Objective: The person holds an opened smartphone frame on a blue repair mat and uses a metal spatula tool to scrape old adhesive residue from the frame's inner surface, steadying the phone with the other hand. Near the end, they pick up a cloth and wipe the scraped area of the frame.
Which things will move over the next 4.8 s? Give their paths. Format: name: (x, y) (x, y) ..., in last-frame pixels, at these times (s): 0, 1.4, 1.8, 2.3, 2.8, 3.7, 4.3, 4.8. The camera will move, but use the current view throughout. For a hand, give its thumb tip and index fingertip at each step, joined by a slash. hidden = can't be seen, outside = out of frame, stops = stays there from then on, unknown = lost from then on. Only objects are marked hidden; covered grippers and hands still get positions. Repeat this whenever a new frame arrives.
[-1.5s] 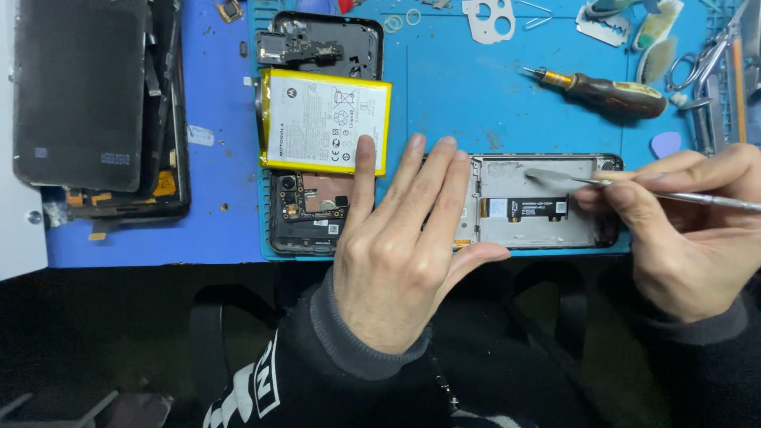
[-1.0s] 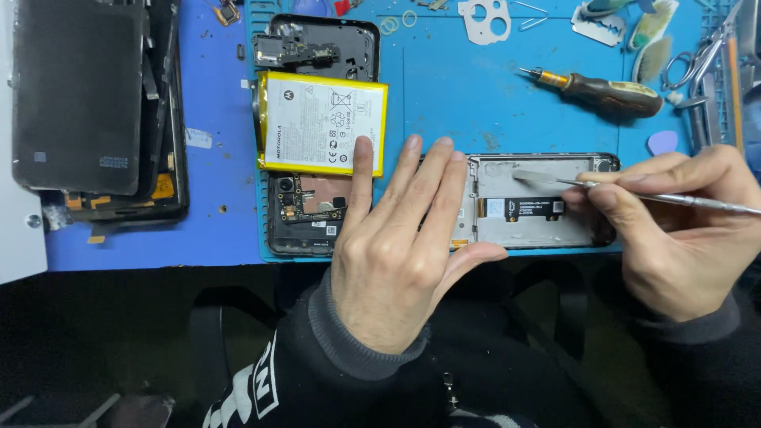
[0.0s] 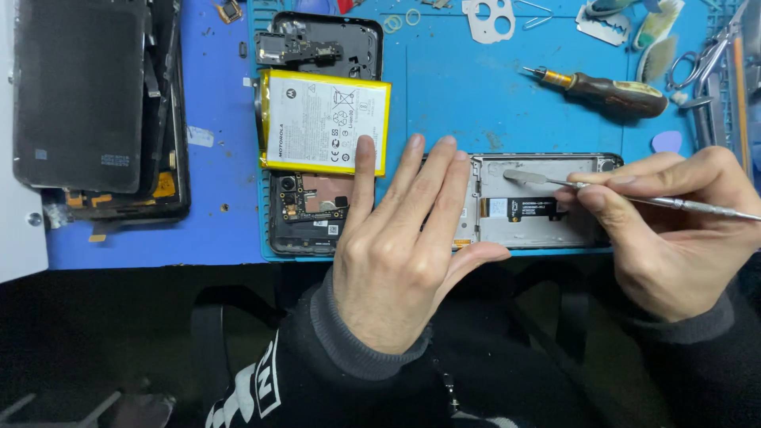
metal spatula tool: (652, 200) (621, 202) (624, 191) (620, 189) (592, 190) (600, 185) (609, 185) (579, 189)
right hand: (602, 181)/(640, 189) (597, 200)/(608, 213) (600, 191)/(616, 211) (590, 193)/(604, 208) (584, 194)/(601, 211) (582, 197)/(598, 212) (582, 194)/(598, 208) (571, 195)/(586, 210)

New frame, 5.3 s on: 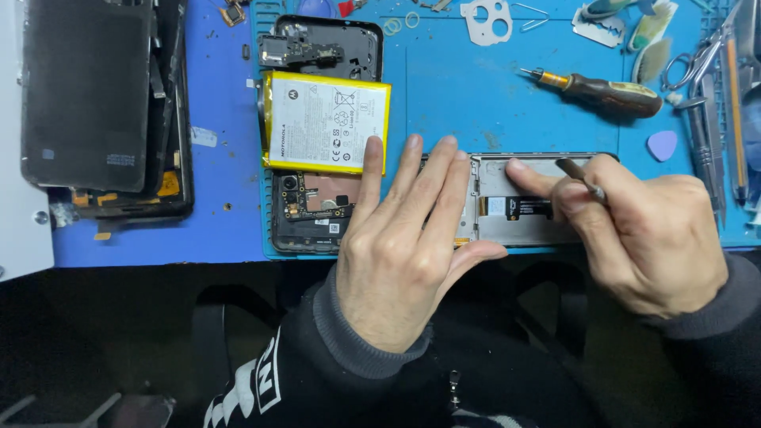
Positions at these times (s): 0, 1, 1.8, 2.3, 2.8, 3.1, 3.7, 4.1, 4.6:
metal spatula tool: (587, 183) (608, 170) (640, 180) (554, 203) (556, 216) (545, 215) (535, 224) (558, 218) (576, 227)
right hand: (582, 187)/(595, 203) (584, 170)/(590, 187) (606, 187)/(608, 204) (546, 208)/(515, 178) (558, 215)/(515, 168) (571, 216)/(503, 168) (575, 221)/(527, 186) (567, 217)/(515, 178) (600, 223)/(558, 196)

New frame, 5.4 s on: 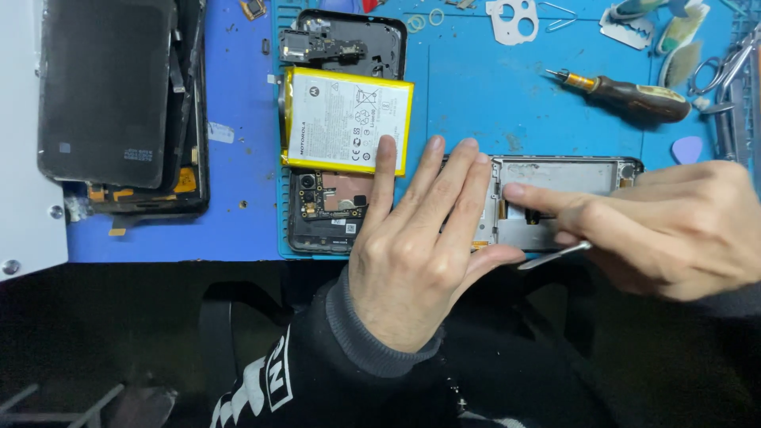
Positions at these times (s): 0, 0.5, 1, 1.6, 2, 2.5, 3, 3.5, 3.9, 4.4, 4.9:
metal spatula tool: (568, 250) (565, 229) (564, 226) (577, 233) (588, 210) (597, 207) (728, 210) outside outside (694, 169) (666, 168)
left hand: (511, 262)/(480, 159) (515, 258)/(480, 161) (514, 263)/(480, 161) (515, 263)/(481, 161) (516, 262)/(480, 162) (515, 262)/(480, 161) (518, 267)/(482, 165) (547, 266)/(505, 151) (548, 261)/(507, 145) (523, 270)/(484, 166) (518, 267)/(485, 161)
right hand: (600, 225)/(564, 207) (599, 226)/(560, 198) (603, 220)/(576, 200) (594, 218)/(575, 202) (587, 215)/(551, 186) (593, 205)/(581, 192) (741, 185)/(707, 197) (689, 151)/(723, 122) (667, 141)/(677, 125) (623, 159)/(667, 161) (600, 163)/(642, 167)

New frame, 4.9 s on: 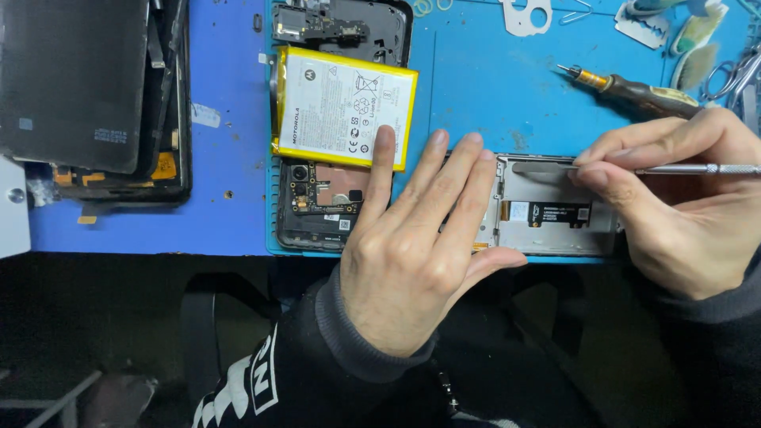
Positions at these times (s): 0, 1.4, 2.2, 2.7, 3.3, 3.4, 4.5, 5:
metal spatula tool: (664, 170) (657, 173) (655, 174) (654, 173) outside outside (733, 119) (733, 119)
left hand: (514, 266)/(484, 156) (509, 265)/(480, 159) (510, 265)/(479, 157) (510, 264)/(481, 158) (530, 260)/(500, 155) (531, 260)/(504, 153) (541, 262)/(511, 152) (539, 261)/(511, 155)
right hand: (597, 163)/(639, 168) (592, 160)/(638, 160) (590, 157)/(638, 162) (592, 158)/(636, 163) outside outside unknown

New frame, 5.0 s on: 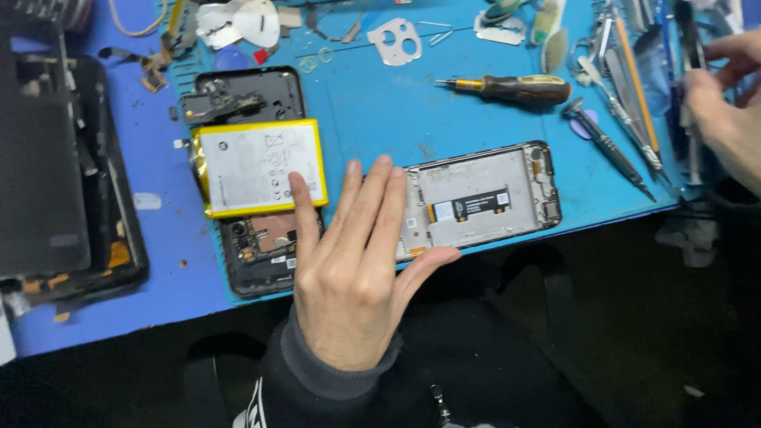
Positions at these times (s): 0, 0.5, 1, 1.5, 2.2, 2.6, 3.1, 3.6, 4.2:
black tweezers: (595, 82) (383, 171) (323, 168) (351, 189) (321, 178) (321, 192) (321, 193) (328, 192) (335, 183)
left hand: (448, 255)/(391, 172) (440, 250)/(381, 168) (431, 247)/(372, 165) (430, 247)/(375, 166) (434, 250)/(376, 167) stops

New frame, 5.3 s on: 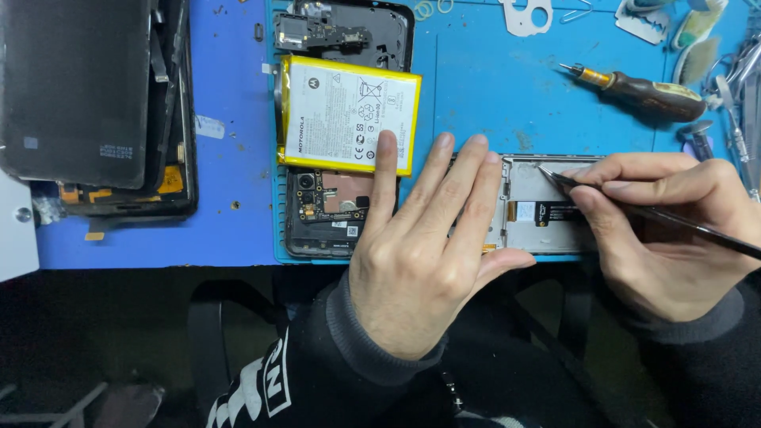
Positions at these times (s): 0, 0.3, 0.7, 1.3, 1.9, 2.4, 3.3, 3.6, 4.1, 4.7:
black tweezers: (654, 214) (658, 217) (667, 216) (641, 229) (621, 258) (622, 254) (655, 218) (645, 215) (614, 241) (684, 223)
left hand: (523, 266)/(489, 162) (523, 266)/(489, 160) (529, 268)/(494, 160) (546, 276)/(507, 155) (538, 267)/(499, 154) (528, 260)/(493, 151) (524, 256)/(488, 151) (525, 257)/(488, 150) (525, 256)/(489, 150) (530, 260)/(515, 144)
right hand: (590, 187)/(641, 190) (595, 187)/(651, 197) (596, 186)/(647, 190) (598, 198)/(626, 199) (585, 220)/(603, 211) (574, 212)/(607, 213) (578, 195)/(621, 177) (575, 196)/(615, 182) (565, 204)/(596, 206) (625, 192)/(660, 198)

